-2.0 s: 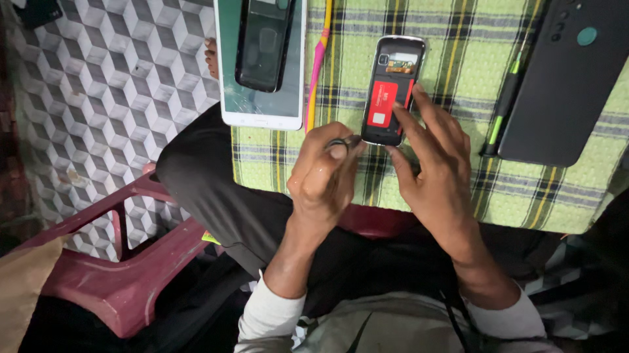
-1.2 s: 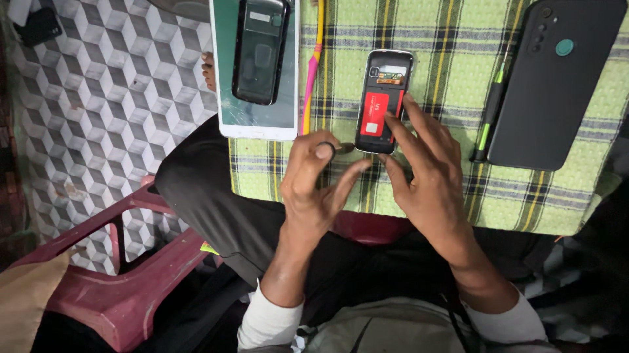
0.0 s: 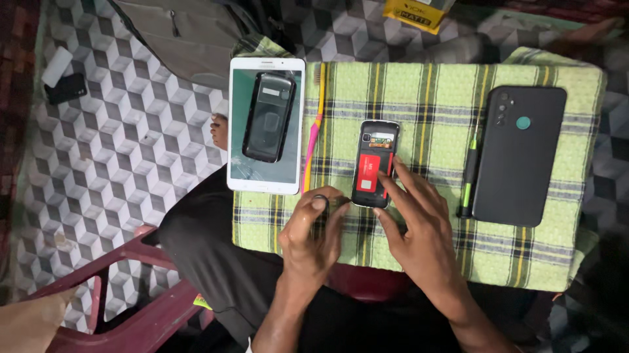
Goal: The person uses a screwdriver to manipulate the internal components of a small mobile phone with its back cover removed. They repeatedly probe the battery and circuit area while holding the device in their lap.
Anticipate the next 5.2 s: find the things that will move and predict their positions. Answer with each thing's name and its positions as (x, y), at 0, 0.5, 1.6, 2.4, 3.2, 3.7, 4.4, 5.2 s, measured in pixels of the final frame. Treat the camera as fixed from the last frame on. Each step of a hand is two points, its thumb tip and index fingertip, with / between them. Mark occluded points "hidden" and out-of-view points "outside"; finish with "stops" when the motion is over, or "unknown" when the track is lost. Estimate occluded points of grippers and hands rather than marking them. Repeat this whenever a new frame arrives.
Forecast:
black and green screwdriver: (325, 202) (328, 205) (328, 204) (335, 207) (337, 208) (334, 213) (342, 211) (333, 216)
left hand: (346, 204)/(318, 197) (347, 206)/(322, 201) (346, 202)/(317, 200) (351, 204)/(326, 208) (352, 206)/(329, 211) (353, 212)/(327, 214) (350, 210)/(333, 214) (349, 209)/(324, 222)

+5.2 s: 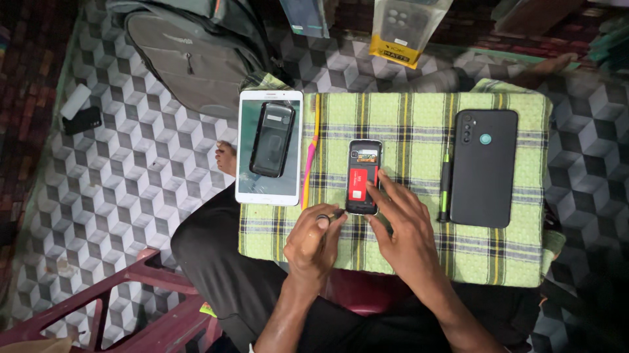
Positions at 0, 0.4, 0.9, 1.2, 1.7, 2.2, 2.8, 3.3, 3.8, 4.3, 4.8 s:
black and green screwdriver: (330, 217) (327, 214) (327, 214) (334, 213) (240, 176) (202, 165) (196, 162) (180, 161) stops
small phone with exposed red battery: (364, 177) (363, 177) (363, 177) (363, 177) (358, 179) (346, 181) (336, 190) (347, 181) stops
left hand: (344, 214)/(323, 217) (339, 218)/(320, 215) (343, 212)/(321, 212) (342, 214)/(326, 211) (267, 185)/(214, 171) (222, 169)/(171, 158) (216, 166)/(165, 159) (200, 163)/(146, 162) (199, 163)/(145, 161) (198, 162)/(144, 161) (204, 163)/(150, 160)
right hand: (368, 220)/(369, 184) (367, 219)/(368, 184) (367, 219)/(368, 184) (367, 218)/(369, 184) (371, 229)/(364, 182) (367, 217)/(324, 187) (332, 220)/(306, 178) (298, 180)/(253, 174) (305, 168)/(254, 166) (308, 172)/(253, 167) (300, 166)/(266, 146)

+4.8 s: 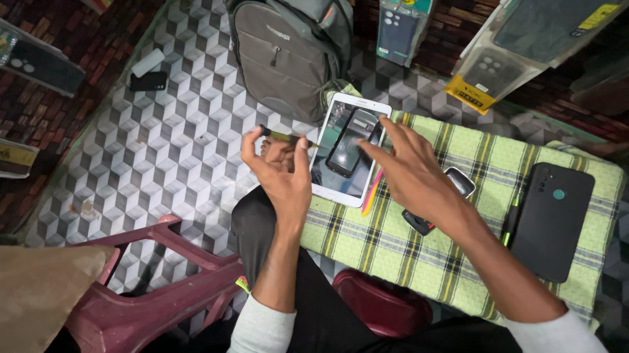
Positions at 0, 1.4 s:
black and green screwdriver: (286, 137) (340, 137)
left hand: (304, 145)/(260, 129) (348, 146)/(330, 130)
right hand: (389, 173)/(363, 145) (442, 223)/(447, 213)

